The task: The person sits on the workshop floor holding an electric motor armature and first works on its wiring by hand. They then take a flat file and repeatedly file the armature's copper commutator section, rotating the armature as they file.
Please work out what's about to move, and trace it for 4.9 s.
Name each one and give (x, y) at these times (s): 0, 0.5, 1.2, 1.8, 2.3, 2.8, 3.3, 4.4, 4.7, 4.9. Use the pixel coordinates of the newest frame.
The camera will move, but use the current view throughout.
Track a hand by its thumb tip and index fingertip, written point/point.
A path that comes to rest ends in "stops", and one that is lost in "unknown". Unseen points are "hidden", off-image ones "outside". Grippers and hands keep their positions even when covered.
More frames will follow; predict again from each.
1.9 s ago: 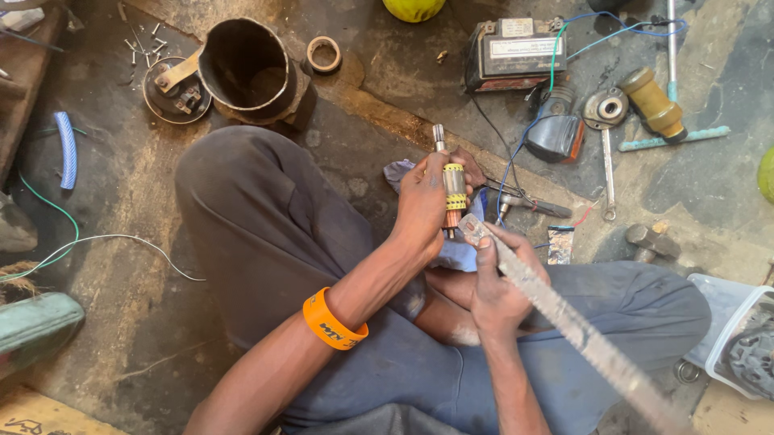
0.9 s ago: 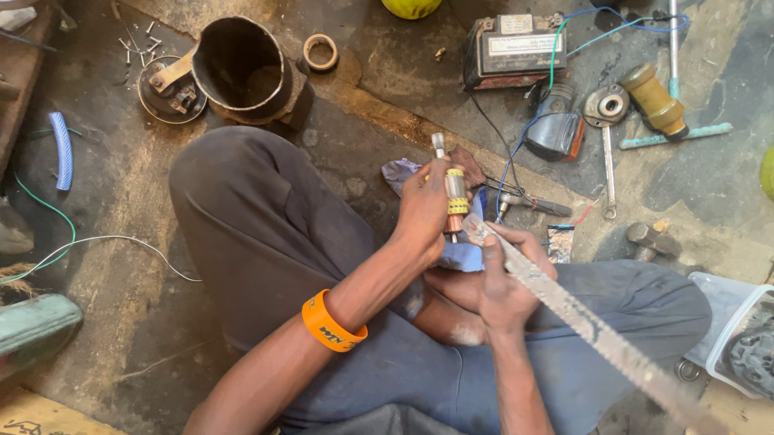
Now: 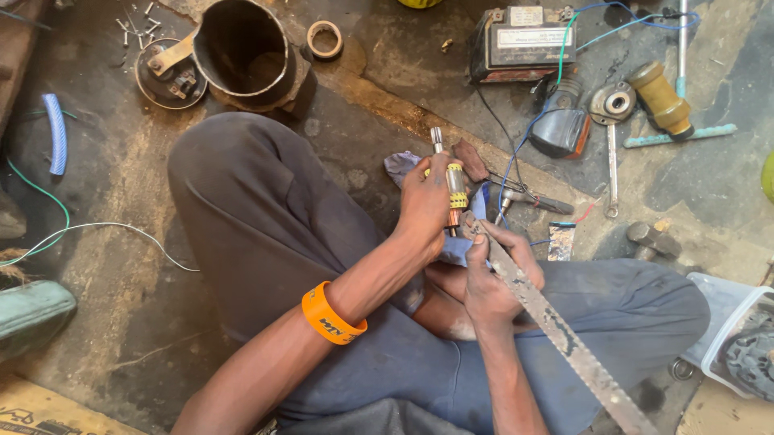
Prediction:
long flat metal file blade with yellow tip: (556, 330) (553, 325) (581, 293) (570, 306) (563, 311) (546, 312) (549, 315) (558, 315) (559, 315) (579, 301)
left hand: (444, 155)/(458, 166) (446, 157)/(456, 166) (475, 136)/(484, 156) (469, 145)/(470, 161) (465, 148)/(468, 160) (458, 155)/(458, 162) (451, 155)/(452, 161) (457, 154)/(459, 163) (455, 155)/(456, 163) (461, 153)/(465, 160)
right hand: (480, 234)/(489, 224) (478, 231)/(486, 222) (515, 242)/(517, 230) (497, 242)/(505, 233) (491, 240)/(498, 233) (485, 228)/(492, 220) (484, 231)/(490, 223) (487, 227)/(489, 223) (485, 227)/(487, 222) (505, 229)/(502, 222)

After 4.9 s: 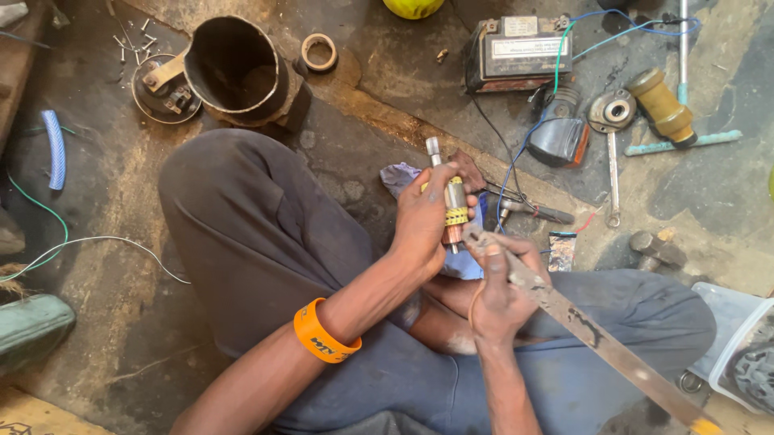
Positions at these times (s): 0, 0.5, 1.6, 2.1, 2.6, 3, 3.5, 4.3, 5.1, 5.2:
long flat metal file blade with yellow tip: (574, 320) (577, 330) (540, 333) (560, 345) (581, 359) (599, 370) (594, 353) (574, 352) (493, 269) (516, 278)
left hand: (454, 168)/(459, 174) (447, 162)/(466, 166) (436, 164)/(455, 169) (450, 132)/(476, 145) (449, 136)/(474, 145) (449, 171)/(468, 179) (457, 175)/(475, 184) (454, 175)/(470, 183) (436, 164)/(454, 172) (438, 158)/(458, 169)
right hand: (499, 245)/(496, 238) (492, 247)/(495, 241) (482, 245)/(487, 242) (470, 208)/(474, 208) (484, 228)/(485, 231) (487, 258)/(489, 257) (499, 260)/(499, 255) (493, 263)/(498, 254) (464, 221)/(473, 206) (481, 186)/(483, 177)

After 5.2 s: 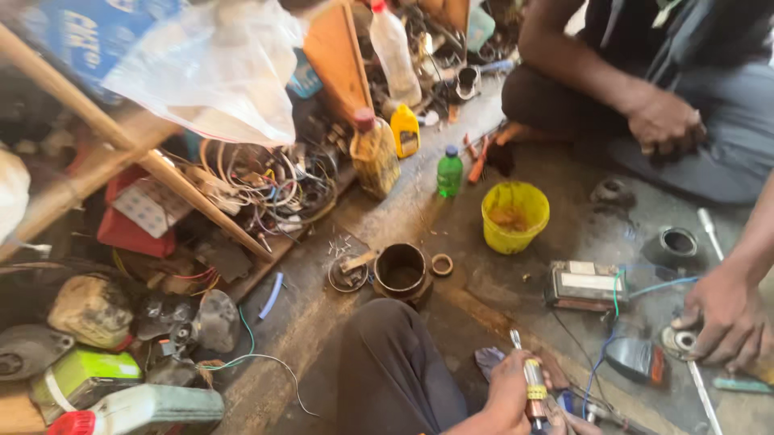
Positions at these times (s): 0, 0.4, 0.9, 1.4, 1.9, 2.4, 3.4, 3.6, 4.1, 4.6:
motor armature with yellow bands and copper commutator: (532, 378) (567, 402) outside (544, 376) (533, 372) stops
left hand: (522, 341)/(538, 352) (562, 374)/(576, 381) outside/(647, 433) (551, 346)/(554, 358) (538, 340)/(542, 353) (540, 341)/(542, 351) (529, 348)/(530, 353) stops
right hand: (559, 373)/(560, 367) outside/(608, 429) outside (590, 428)/(582, 421) (576, 430)/(572, 420) (564, 423)/(562, 422) (553, 412)/(551, 412) (557, 414)/(554, 415) (554, 413)/(553, 412) (552, 408)/(552, 410)

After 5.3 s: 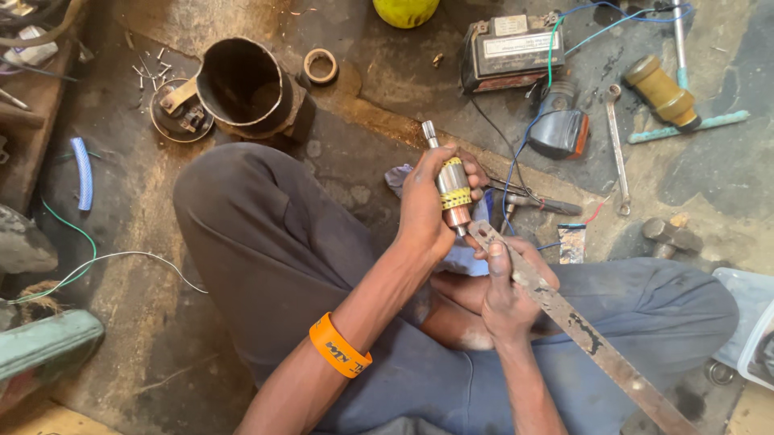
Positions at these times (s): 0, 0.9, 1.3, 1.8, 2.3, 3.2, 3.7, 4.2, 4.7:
motor armature with yellow bands and copper commutator: (451, 181) (456, 191) (453, 193) (459, 191) (477, 188) (458, 189) stops
long flat metal file blade with yellow tip: (573, 324) (551, 324) (554, 329) (558, 328) (601, 307) (604, 305) (585, 319) (582, 323) (587, 316)
left hand: (449, 148)/(456, 157) (460, 161)/(459, 164) (455, 163)/(456, 167) (490, 178)/(469, 169) (519, 191)/(477, 170) (464, 154)/(472, 173) (458, 153)/(468, 171) (461, 154)/(468, 172) (465, 156)/(469, 172)
right hand: (493, 243)/(487, 240) (482, 236)/(482, 233) (482, 237)/(481, 234) (487, 238)/(485, 237) (517, 244)/(505, 247) (519, 233)/(502, 237) (496, 236)/(486, 236) (489, 235)/(483, 236) (486, 232)/(479, 237)

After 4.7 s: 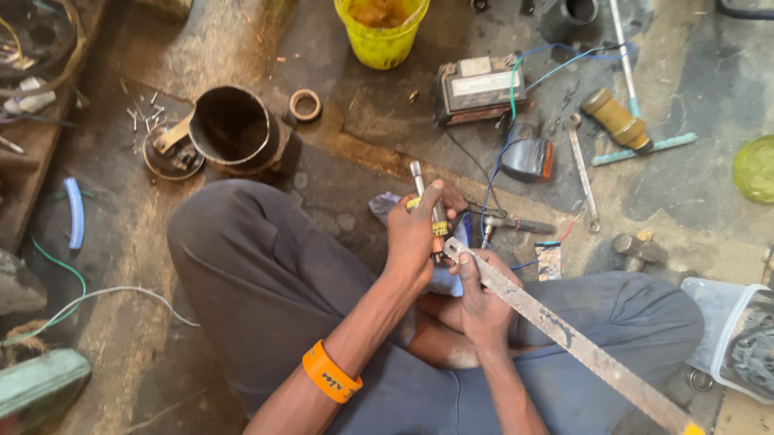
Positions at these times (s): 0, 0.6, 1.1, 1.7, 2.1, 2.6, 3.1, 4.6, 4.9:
motor armature with yellow bands and copper commutator: (434, 215) (431, 217) (429, 217) (429, 212) (435, 208) (480, 246) (483, 264) (434, 217) (433, 220)
long flat metal file blade with yellow tip: (558, 329) (552, 337) (540, 349) (540, 345) (550, 309) (566, 307) (565, 308) (552, 337) (544, 341)
left hand: (439, 185)/(445, 199) (435, 187)/(440, 203) (428, 189)/(437, 204) (427, 185)/(436, 197) (461, 199)/(447, 185) (502, 252)/(496, 208) (506, 267)/(505, 232) (445, 192)/(439, 191) (443, 195)/(436, 198)
right hand: (462, 254)/(457, 258) (458, 256)/(455, 258) (455, 256)/(452, 252) (455, 256)/(452, 253) (485, 257)/(477, 257) (508, 253)/(492, 237) (507, 258)/(491, 241) (467, 261)/(462, 260) (461, 257)/(459, 253)

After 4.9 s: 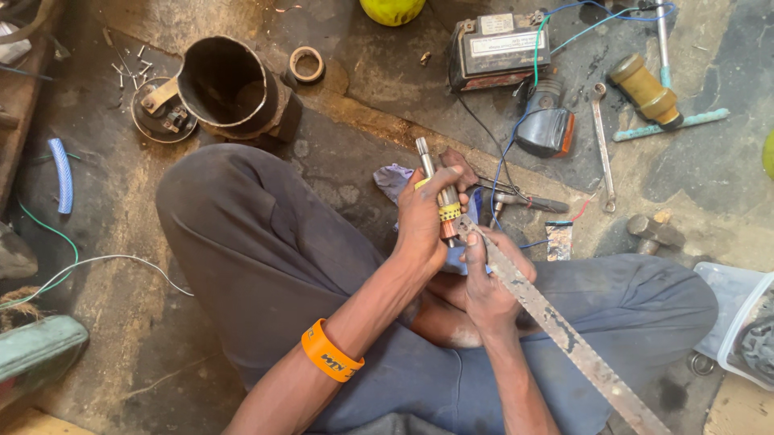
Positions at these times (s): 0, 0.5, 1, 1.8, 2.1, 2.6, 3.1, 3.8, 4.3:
long flat metal file blade with yellow tip: (556, 326) (549, 326) (549, 327) (552, 323) (579, 318) (566, 322) (549, 327) stops
left hand: (456, 168)/(447, 171) (452, 169)/(446, 174) (453, 171)/(446, 175) (447, 165)/(445, 169) (451, 160)/(461, 163) (450, 154)/(462, 167) (448, 162)/(450, 167) (437, 167)/(444, 174) (433, 165)/(442, 172)
right hand: (473, 235)/(470, 231) (469, 231)/(466, 225) (470, 230)/(468, 225) (471, 233)/(465, 224) (500, 242)/(487, 248) (481, 241)/(474, 244) (469, 238)/(465, 238) (465, 232)/(462, 224) (464, 228)/(461, 222)

